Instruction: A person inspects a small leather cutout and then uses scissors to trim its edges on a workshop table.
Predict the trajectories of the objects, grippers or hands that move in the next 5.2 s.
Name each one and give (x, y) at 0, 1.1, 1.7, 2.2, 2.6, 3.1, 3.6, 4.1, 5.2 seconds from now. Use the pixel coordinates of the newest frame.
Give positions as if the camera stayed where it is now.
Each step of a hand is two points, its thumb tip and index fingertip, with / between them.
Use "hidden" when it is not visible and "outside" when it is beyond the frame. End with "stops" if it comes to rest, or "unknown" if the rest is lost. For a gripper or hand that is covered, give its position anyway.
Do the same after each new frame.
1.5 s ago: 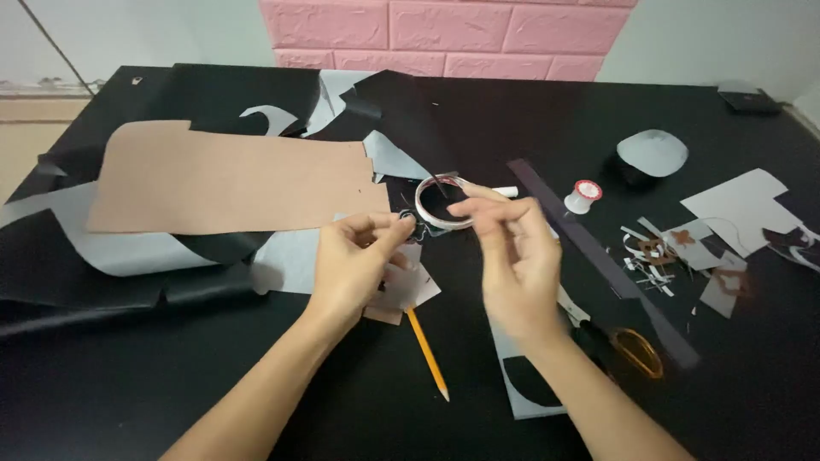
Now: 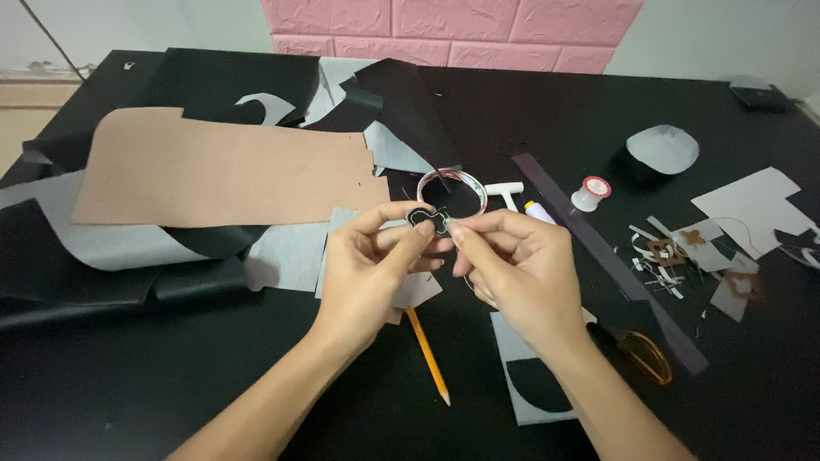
small black leather cutout with white stitching: (428, 222) (428, 220) (426, 221) (407, 207) (423, 225) stops
sewing needle with white thread: (447, 223) (447, 221) (446, 222) (496, 201) (446, 222) (442, 221) stops
left hand: (430, 228)/(433, 209) (433, 227)/(436, 211) (430, 226)/(431, 207) (409, 215)/(411, 197) (432, 231)/(431, 209) (422, 235)/(428, 216) (406, 248)/(434, 237) (428, 229)/(426, 219) (415, 229)/(423, 217)
right hand: (454, 238)/(446, 227) (459, 241)/(448, 223) (459, 239)/(447, 221) (502, 208)/(492, 194) (457, 235)/(443, 223) (456, 233)/(441, 223) (455, 235)/(436, 224) (455, 237)/(443, 235) (454, 241)/(437, 215)

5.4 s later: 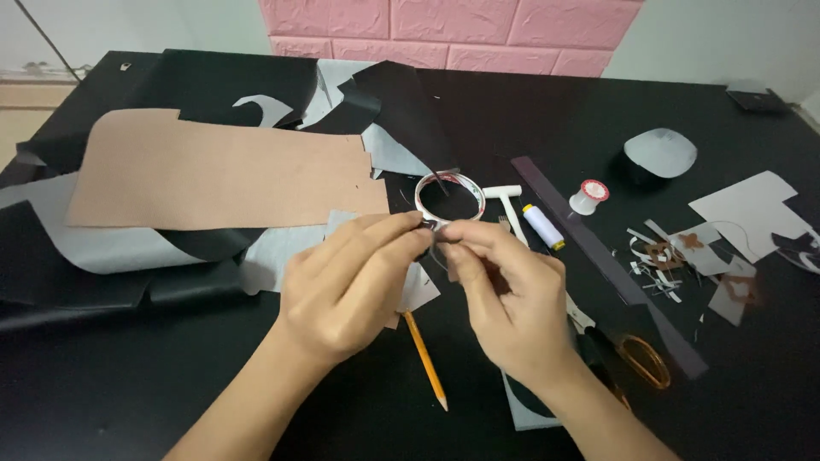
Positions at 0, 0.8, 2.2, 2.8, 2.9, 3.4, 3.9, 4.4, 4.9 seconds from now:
small black leather cutout with white stitching: (428, 228) (434, 239) (418, 228) (417, 226) (418, 227) (421, 228) (403, 221) (411, 233) (409, 221)
sewing needle with white thread: (437, 234) (447, 244) (438, 224) (440, 225) (440, 226) (448, 227) (438, 246) (540, 185) (435, 239)
left hand: (407, 272)/(419, 231) (420, 250)/(429, 246) (422, 235)/(424, 212) (424, 231)/(426, 222) (424, 231)/(429, 221) (427, 230)/(429, 219) (407, 220)/(411, 207) (418, 233)/(427, 221) (418, 228)/(419, 218)
right hand: (452, 253)/(440, 230) (464, 253)/(452, 246) (453, 248)/(444, 225) (460, 239)/(445, 224) (459, 239)/(445, 223) (466, 234)/(453, 230) (446, 248)/(432, 251) (539, 187)/(536, 179) (453, 245)/(442, 243)

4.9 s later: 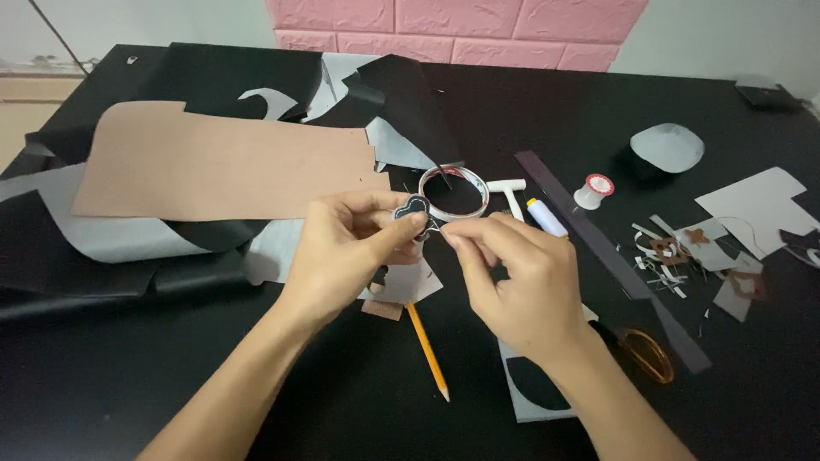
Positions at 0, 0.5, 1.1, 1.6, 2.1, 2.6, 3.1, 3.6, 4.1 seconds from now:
small black leather cutout with white stitching: (413, 213) (412, 214) (416, 217) (431, 226) (430, 222) (439, 233) (443, 229) (435, 221) (442, 241)
sewing needle with white thread: (438, 229) (439, 225) (440, 223) (449, 225) (442, 220) (452, 231) (454, 219) (447, 217) (460, 218)
left hand: (422, 219)/(422, 209) (422, 218)/(420, 207) (425, 220)/(429, 209) (441, 230)/(446, 219) (423, 230)/(437, 227) (413, 237)/(442, 237) (435, 229)/(436, 209) (437, 227)/(429, 212) (441, 256)/(431, 240)
right hand: (456, 236)/(445, 234) (457, 235)/(448, 227) (457, 234)/(447, 226) (461, 236)/(447, 234) (461, 235)/(442, 224) (460, 243)/(452, 249) (460, 226)/(447, 213) (450, 228)/(452, 214) (476, 212)/(466, 227)

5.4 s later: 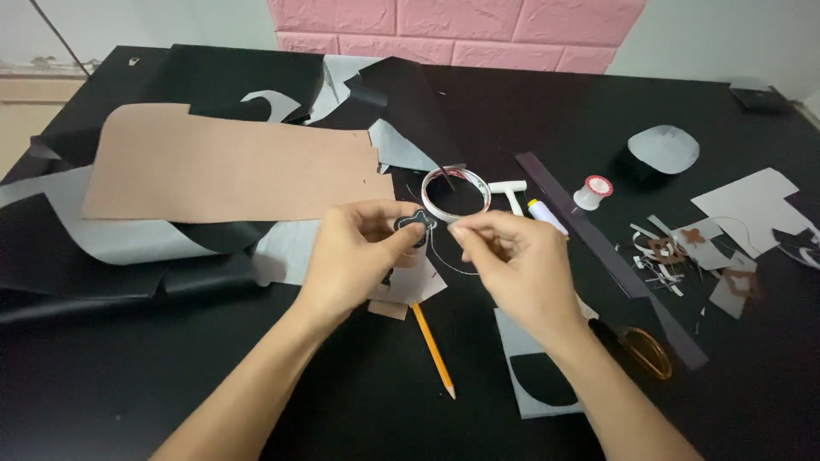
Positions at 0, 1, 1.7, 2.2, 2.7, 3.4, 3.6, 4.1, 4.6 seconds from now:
small black leather cutout with white stitching: (415, 227) (418, 225) (418, 225) (415, 225) (418, 227) (416, 227) (416, 227) (439, 232) (459, 244)
sewing needle with white thread: (447, 227) (439, 233) (439, 234) (437, 233) (440, 236) (439, 232) (440, 232) (451, 227) (467, 239)
left hand: (423, 233)/(416, 213) (436, 238)/(431, 212) (429, 233)/(430, 216) (427, 229)/(427, 218) (437, 235)/(437, 227) (426, 236)/(433, 224) (426, 236)/(432, 221) (430, 235)/(448, 220) (462, 277)/(467, 255)
right hand: (460, 234)/(448, 224) (454, 243)/(447, 236) (454, 245)/(446, 237) (453, 245)/(443, 240) (457, 242)/(444, 240) (457, 241)/(449, 232) (457, 241)/(448, 235) (468, 233)/(452, 229) (477, 243)/(463, 239)

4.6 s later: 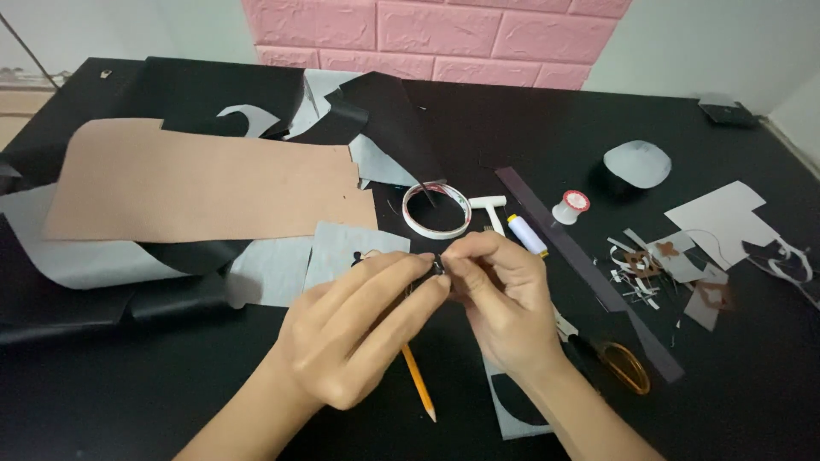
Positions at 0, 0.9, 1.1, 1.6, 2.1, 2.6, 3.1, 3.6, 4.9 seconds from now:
small black leather cutout with white stitching: (434, 266) (407, 236) (404, 234) (403, 234) (408, 246) (449, 247) (424, 252) (410, 236) (421, 256)
sewing needle with white thread: (443, 260) (432, 236) (431, 238) (433, 239) (431, 250) (436, 245) (441, 240) (439, 231) (430, 241)
left hand: (436, 302)/(440, 280) (411, 245)/(419, 225) (408, 242)/(415, 222) (408, 237)/(411, 224) (407, 251)/(421, 243) (420, 266)/(415, 220) (421, 253)/(419, 239) (416, 243)/(411, 230) (429, 259)/(423, 250)
right hand: (453, 263)/(440, 260) (446, 248)/(433, 243) (440, 254)/(427, 232) (446, 253)/(432, 241) (451, 258)/(438, 254) (471, 241)/(461, 228) (452, 251)/(434, 242) (453, 240)/(443, 227) (437, 242)/(435, 238)

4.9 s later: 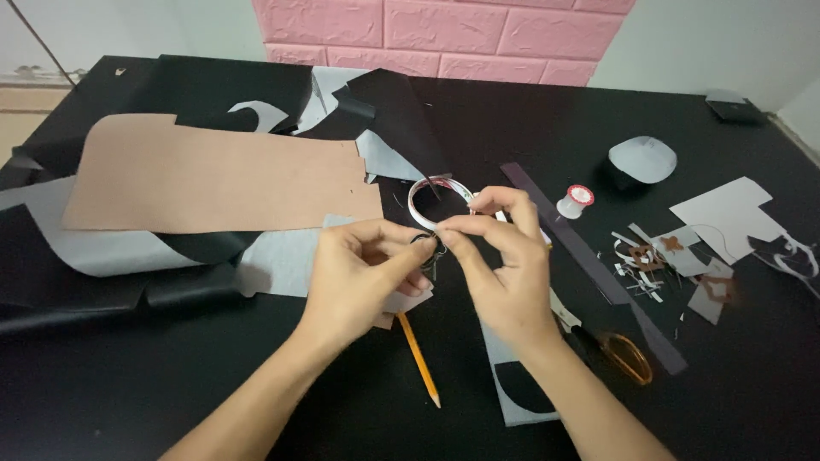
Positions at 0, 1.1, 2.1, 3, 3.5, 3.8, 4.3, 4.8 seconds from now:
small black leather cutout with white stitching: (428, 246) (360, 204) (409, 229) (408, 228) (410, 231) (414, 234) (424, 237) (424, 236)
left hand: (436, 248)/(429, 240) (363, 198)/(358, 196) (415, 234)/(420, 223) (412, 233)/(417, 215) (414, 237)/(421, 220) (426, 246)/(427, 226) (406, 259)/(430, 241) (403, 264)/(429, 239)
right hand: (443, 231)/(441, 228) (447, 238)/(433, 228) (444, 246)/(434, 229) (443, 244)/(432, 229) (442, 245)/(433, 230) (443, 242)/(432, 232) (443, 244)/(424, 241) (446, 248)/(432, 243)

